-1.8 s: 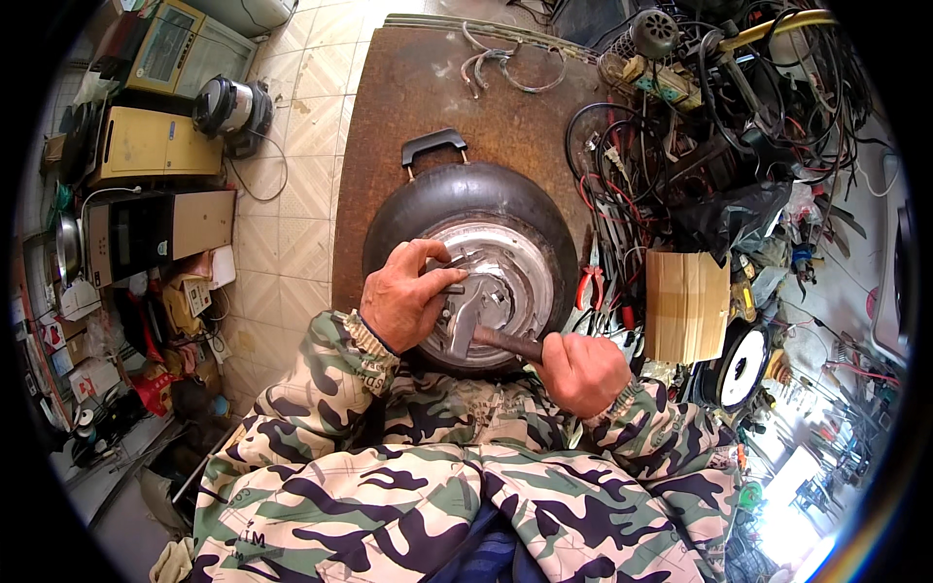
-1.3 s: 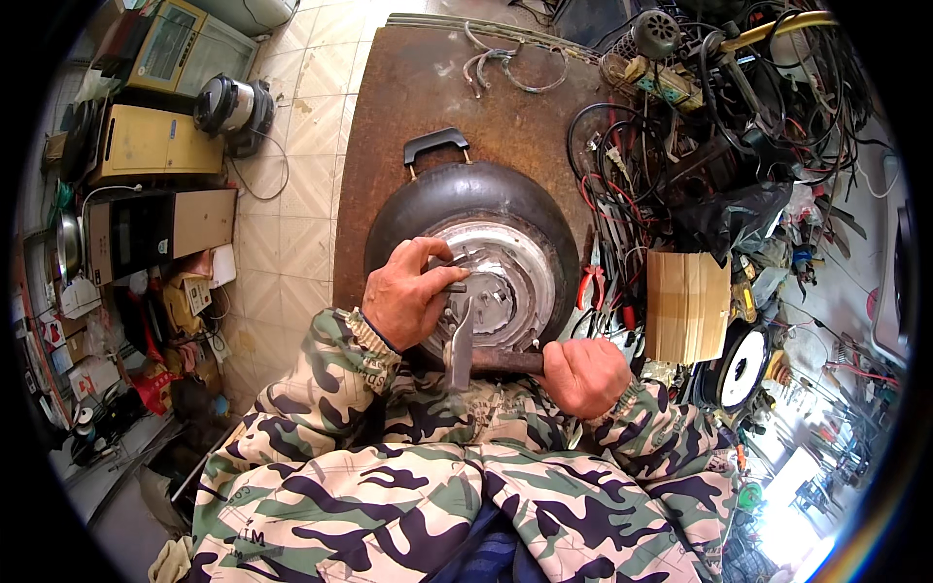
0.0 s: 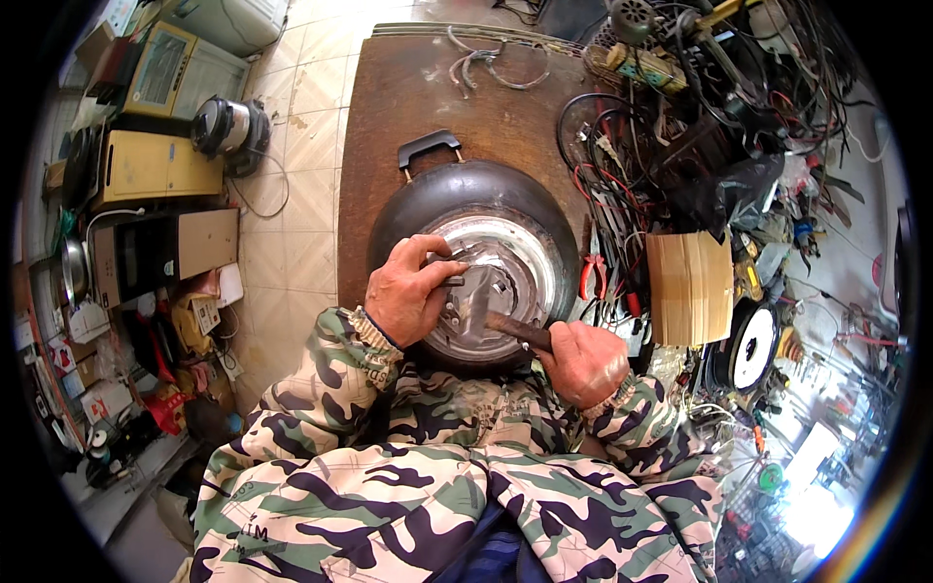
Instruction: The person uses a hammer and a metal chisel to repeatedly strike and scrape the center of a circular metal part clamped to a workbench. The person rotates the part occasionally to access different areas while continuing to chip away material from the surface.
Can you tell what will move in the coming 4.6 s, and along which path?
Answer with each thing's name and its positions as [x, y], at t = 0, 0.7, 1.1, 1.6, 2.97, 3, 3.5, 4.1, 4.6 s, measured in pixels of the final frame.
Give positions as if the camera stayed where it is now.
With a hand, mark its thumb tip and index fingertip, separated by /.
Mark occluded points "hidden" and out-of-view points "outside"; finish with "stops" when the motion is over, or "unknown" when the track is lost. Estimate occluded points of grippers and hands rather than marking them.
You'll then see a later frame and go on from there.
hammer with dark wooden handle: [506, 325] [509, 345] [530, 326] [509, 314] [593, 335] [600, 340] [561, 349] [539, 347] [499, 325]
small metal chisel: [450, 281] [431, 249] [431, 236] [459, 252] [461, 258] [464, 259] [477, 239] [464, 247] [458, 250]
left hand: [432, 288]/[460, 265] [439, 257]/[451, 237] [444, 249]/[441, 233] [468, 274]/[461, 240] [470, 273]/[464, 242] [472, 271]/[466, 242] [482, 248]/[485, 230] [472, 271]/[476, 235] [468, 268]/[468, 237]
right hand: [539, 350]/[554, 335] [501, 385]/[513, 374] [511, 365]/[524, 354] [499, 353]/[521, 334] [559, 367]/[594, 349] [562, 370]/[596, 354] [541, 385]/[564, 386] [542, 374]/[567, 362] [514, 362]/[539, 342]

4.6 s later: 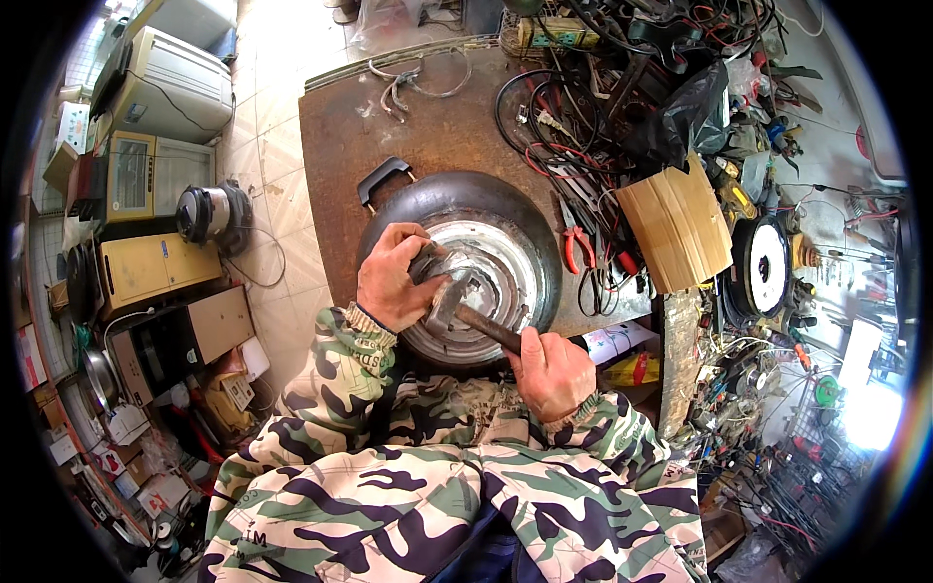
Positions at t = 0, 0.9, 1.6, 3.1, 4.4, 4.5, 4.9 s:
hammer with dark wooden handle: [483, 322] [549, 317] [522, 321] [478, 336] [522, 287] stops
small metal chisel: [426, 262] [467, 290] [436, 300] [421, 264] [449, 272] stops
left hand: [441, 276]/[431, 247] [481, 294]/[459, 279] [451, 295]/[435, 274] [439, 280]/[432, 254] [449, 278]/[453, 262] stops
right hand: [510, 354]/[525, 329] [546, 350]/[557, 343] [529, 351]/[548, 337] [507, 358]/[516, 333] [527, 328]/[536, 324] stops

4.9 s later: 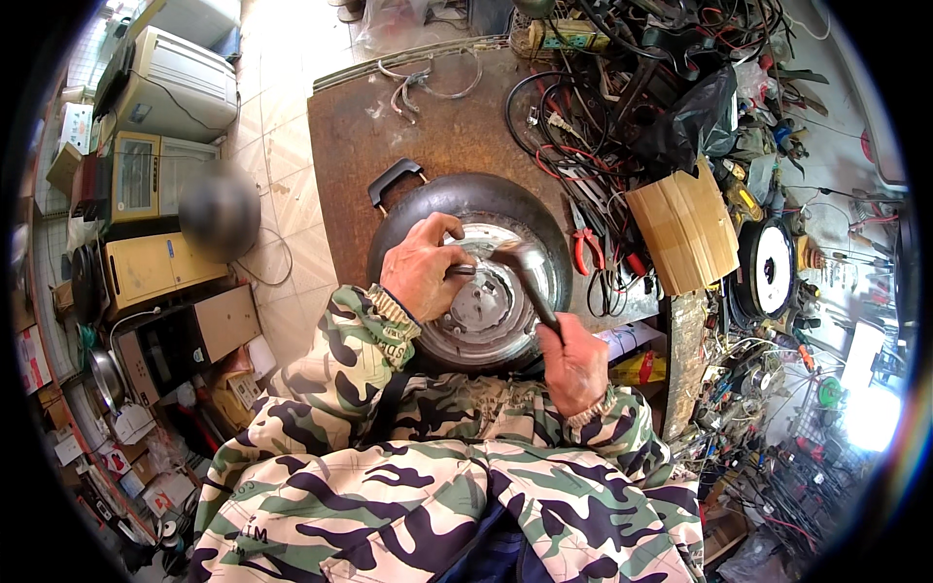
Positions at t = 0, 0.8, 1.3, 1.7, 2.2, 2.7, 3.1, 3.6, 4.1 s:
hammer with dark wooden handle: [532, 287] [533, 281] [529, 301] [516, 309] [504, 314] [504, 315] [516, 331] [483, 331] [480, 334]
right hand: [536, 328]/[545, 324] [538, 325]/[542, 333] [513, 352]/[524, 344] [495, 365]/[510, 350] [467, 355]/[488, 347] [468, 351]/[479, 355] [488, 371]/[507, 363] [498, 376]/[516, 360] [494, 379]/[514, 361]

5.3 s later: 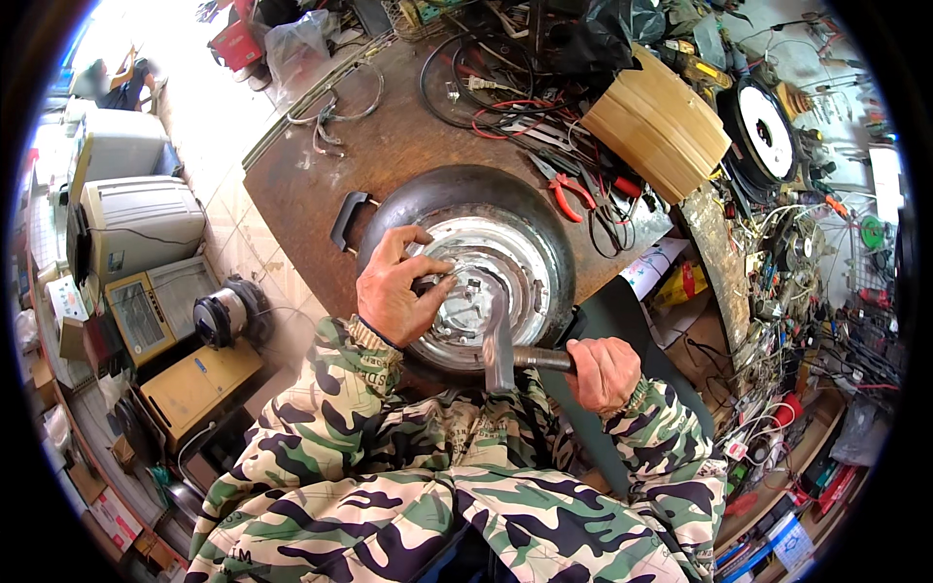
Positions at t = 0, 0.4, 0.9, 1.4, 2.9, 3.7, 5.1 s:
hammer with dark wooden handle: [531, 357] [517, 350] [536, 357] [532, 350] [528, 332] [589, 319] [475, 154]
small metal chisel: [429, 283] [420, 286] [423, 284] [427, 281] [427, 283] [438, 275] [359, 415]
left hand: [445, 282]/[445, 263] [439, 288]/[439, 268] [444, 287]/[443, 267] [445, 285]/[443, 264] [447, 286]/[444, 265] [450, 280]/[448, 263] [359, 424]/[348, 408]
right hand: [569, 351]/[572, 333] [579, 332]/[566, 318] [586, 337]/[587, 317] [580, 362]/[583, 333] [598, 323]/[584, 302] [594, 350]/[608, 329] [500, 196]/[509, 194]

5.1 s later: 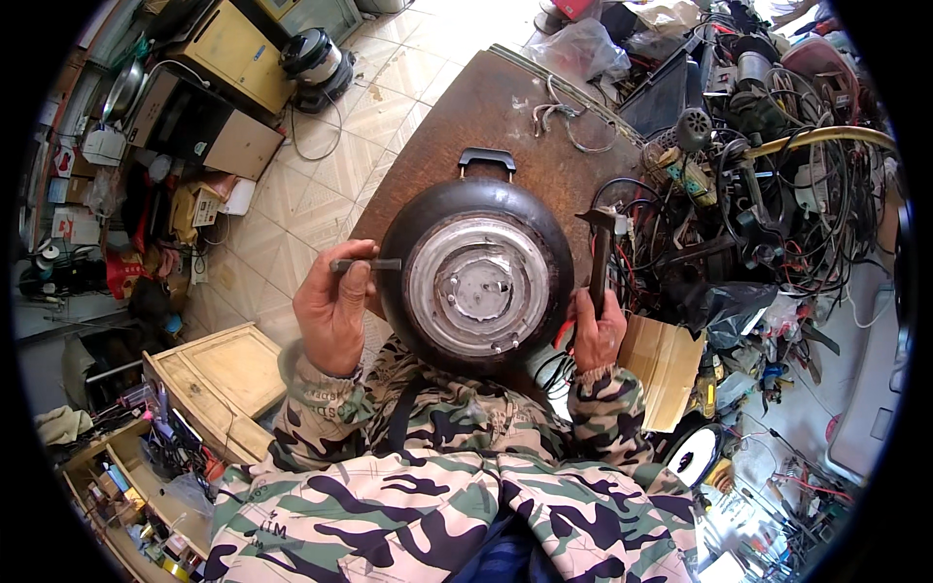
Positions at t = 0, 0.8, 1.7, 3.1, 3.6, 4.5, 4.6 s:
hammer with dark wooden handle: [599, 258] [567, 291] [508, 249] [507, 238] [502, 244] [492, 237] [502, 225]
small metal chisel: [367, 264] [462, 267] [473, 270] [452, 273] [461, 286] stops
left hand: [360, 268]/[366, 249] [460, 307]/[473, 285] [471, 313]/[484, 285] [460, 274]/[468, 254] [461, 297]/[470, 272] [456, 304]/[469, 276] [456, 304]/[469, 276]
right hand: [578, 290]/[578, 294] [554, 335]/[561, 324] [555, 303]/[530, 250] [555, 301]/[533, 242] [552, 300]/[528, 244] [552, 284]/[524, 235] [554, 283]/[527, 231]

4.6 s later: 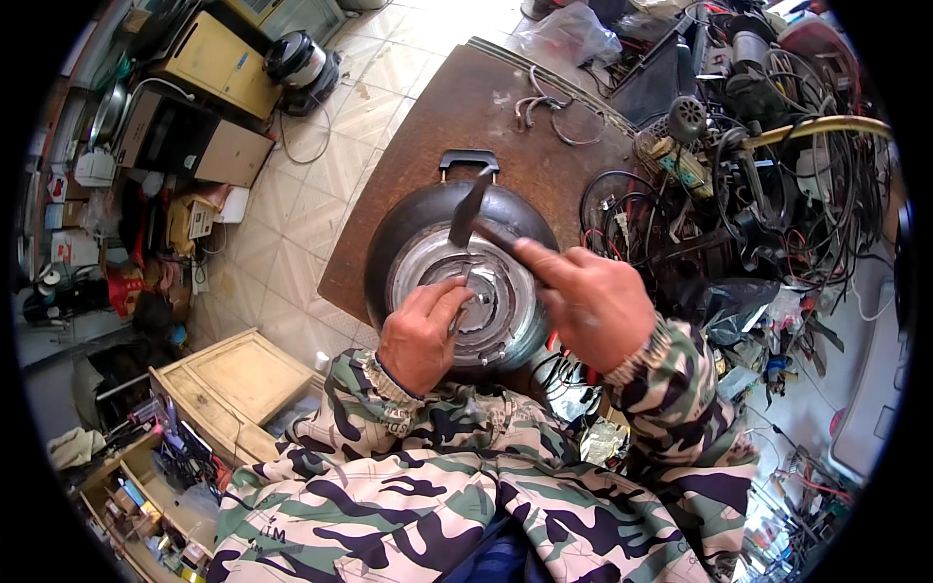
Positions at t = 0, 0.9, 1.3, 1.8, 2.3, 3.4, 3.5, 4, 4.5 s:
hammer with dark wooden handle: [497, 236] [551, 291] [529, 300] [533, 300] [543, 307] [544, 316] [543, 317] [546, 313] [541, 307]
small metal chisel: [461, 297] [455, 301] [466, 289] [488, 293] [503, 303] [508, 300] stops
left hand: [456, 315]/[468, 287] [456, 311]/[466, 286] [461, 312]/[476, 287] [480, 320]/[495, 297] [489, 329]/[505, 307] stops
right hand: [555, 294]/[525, 242] [536, 347]/[536, 328] [505, 360]/[539, 317] [494, 352]/[536, 315] [503, 362]/[545, 322] [508, 379]/[540, 336] [510, 380]/[542, 338] [510, 367]/[551, 329] [506, 362]/[546, 319]

